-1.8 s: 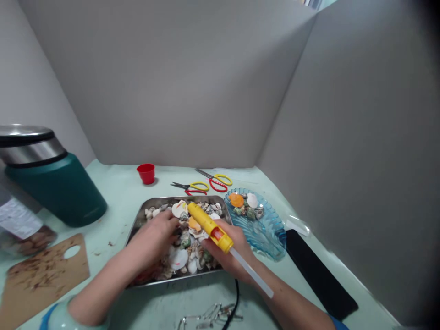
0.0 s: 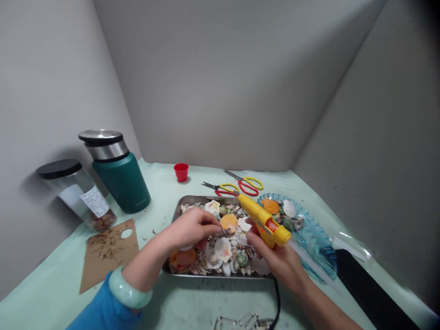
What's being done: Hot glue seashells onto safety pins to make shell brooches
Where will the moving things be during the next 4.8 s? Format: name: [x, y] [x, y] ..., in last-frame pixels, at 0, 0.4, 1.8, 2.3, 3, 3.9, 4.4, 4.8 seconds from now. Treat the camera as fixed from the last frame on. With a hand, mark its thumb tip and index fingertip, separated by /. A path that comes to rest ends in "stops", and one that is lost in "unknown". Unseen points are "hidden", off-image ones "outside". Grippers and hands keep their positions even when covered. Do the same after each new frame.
yellow hot glue gun: [263, 220] [261, 221] [262, 216] [264, 218] [269, 212] [269, 214] [266, 215] [262, 217]
tiny seashell: [224, 231] [241, 238] [244, 237] [246, 239] hidden [247, 234] stops
left hand: [223, 229]/[222, 236] [239, 236]/[237, 248] [244, 243]/[243, 247] [244, 245]/[243, 249] [246, 244]/[244, 250] [243, 235]/[247, 242] [242, 240]/[242, 245] [241, 243]/[239, 247]
right hand: [249, 234]/[247, 231] [246, 236]/[244, 230] [247, 235]/[246, 225] [247, 235]/[246, 226] [252, 229]/[251, 218] [252, 229]/[252, 218] [249, 232]/[249, 221] [247, 235]/[247, 224]

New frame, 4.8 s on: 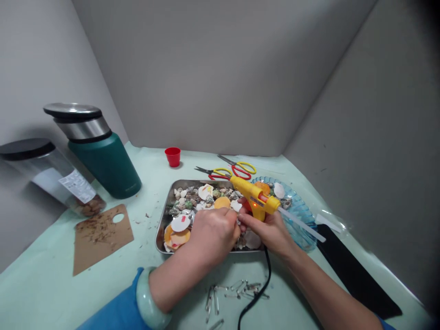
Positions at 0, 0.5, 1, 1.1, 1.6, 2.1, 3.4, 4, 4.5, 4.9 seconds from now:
yellow hot glue gun: [255, 197] [260, 194] [259, 195] [259, 194] [259, 195] [258, 194] [262, 192] [272, 187] [266, 193] [264, 197]
white shell with yellow patch: [206, 192] [206, 192] [206, 192] [206, 192] [206, 192] [206, 192] hidden [224, 203] [235, 210] [235, 216]
tiny seashell: [240, 212] [240, 212] [235, 213] [234, 211] [231, 209] [237, 213] hidden hidden hidden hidden
left hand: [234, 222]/[232, 226] [237, 212]/[238, 224] [236, 211]/[233, 221] [234, 208]/[233, 219] [231, 213]/[231, 215] [232, 218]/[234, 220] [211, 194]/[210, 192] [224, 198]/[222, 198] [234, 207]/[231, 206] [242, 209]/[237, 207]
right hand: [240, 214]/[240, 205] [244, 209]/[243, 200] [243, 212]/[242, 201] [244, 211]/[243, 201] [243, 212]/[241, 202] [242, 211]/[242, 201] [246, 205]/[246, 197] [252, 201]/[252, 192] [246, 204]/[248, 196] [246, 209]/[245, 205]

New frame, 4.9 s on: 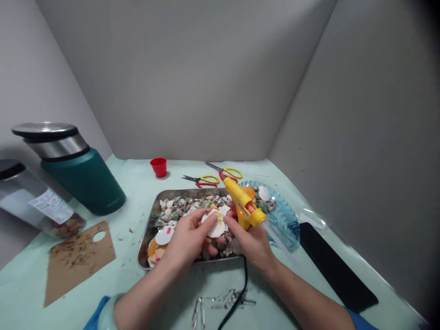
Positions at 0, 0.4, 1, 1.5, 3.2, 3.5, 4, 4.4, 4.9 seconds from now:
yellow hot glue gun: [243, 203] [244, 202] [244, 203] [244, 204] [241, 205] [243, 205] [231, 214] [227, 216] [224, 218]
white shell with yellow patch: [217, 223] [215, 222] [216, 223] [214, 222] [212, 224] [203, 214] [183, 197] stops
left hand: [221, 216]/[220, 214] [223, 216]/[221, 215] [220, 212]/[221, 218] [222, 212]/[220, 217] [223, 216]/[221, 220] [211, 208]/[211, 211] [189, 192]/[188, 191] stops
right hand: [226, 216]/[227, 211] [226, 215]/[227, 207] [226, 216]/[227, 207] [225, 217]/[226, 210] [225, 219]/[225, 215] [226, 217]/[224, 211] [219, 230]/[217, 227] [217, 231]/[215, 227] [214, 231]/[215, 232]

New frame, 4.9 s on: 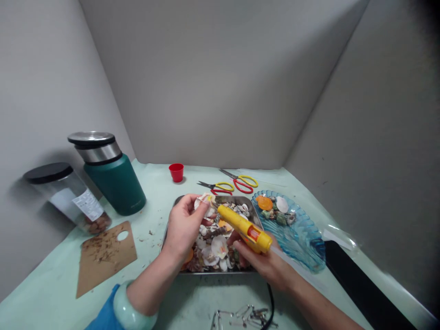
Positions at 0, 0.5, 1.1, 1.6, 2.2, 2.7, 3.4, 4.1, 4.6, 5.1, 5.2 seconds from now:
left hand: [212, 200]/[208, 201] [210, 201]/[208, 200] [211, 201]/[208, 201] [212, 203]/[211, 202] [211, 202]/[210, 201] [210, 201]/[209, 200] [209, 201]/[208, 200] [212, 202]/[210, 203] [211, 204]/[211, 206] [213, 205]/[212, 206] [215, 207]/[215, 209]

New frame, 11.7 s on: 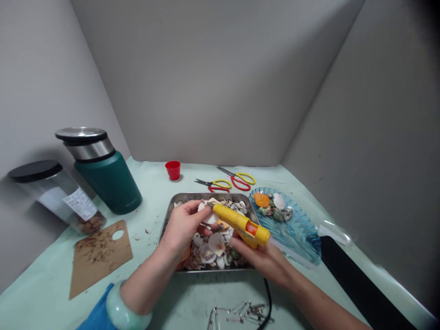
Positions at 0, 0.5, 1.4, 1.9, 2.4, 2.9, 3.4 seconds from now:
yellow hot glue gun: [241, 225] [249, 222] [263, 214] [259, 221] [258, 220] [256, 219] [256, 215]
white shell with yellow patch: [207, 210] [211, 212] [227, 221] [229, 228] [231, 229] [227, 229] [226, 228]
left hand: [216, 207]/[216, 208] [217, 207]/[217, 209] [233, 217]/[229, 218] [239, 222]/[229, 227] [242, 224]/[233, 225] [238, 223]/[228, 222] [237, 224]/[231, 224]

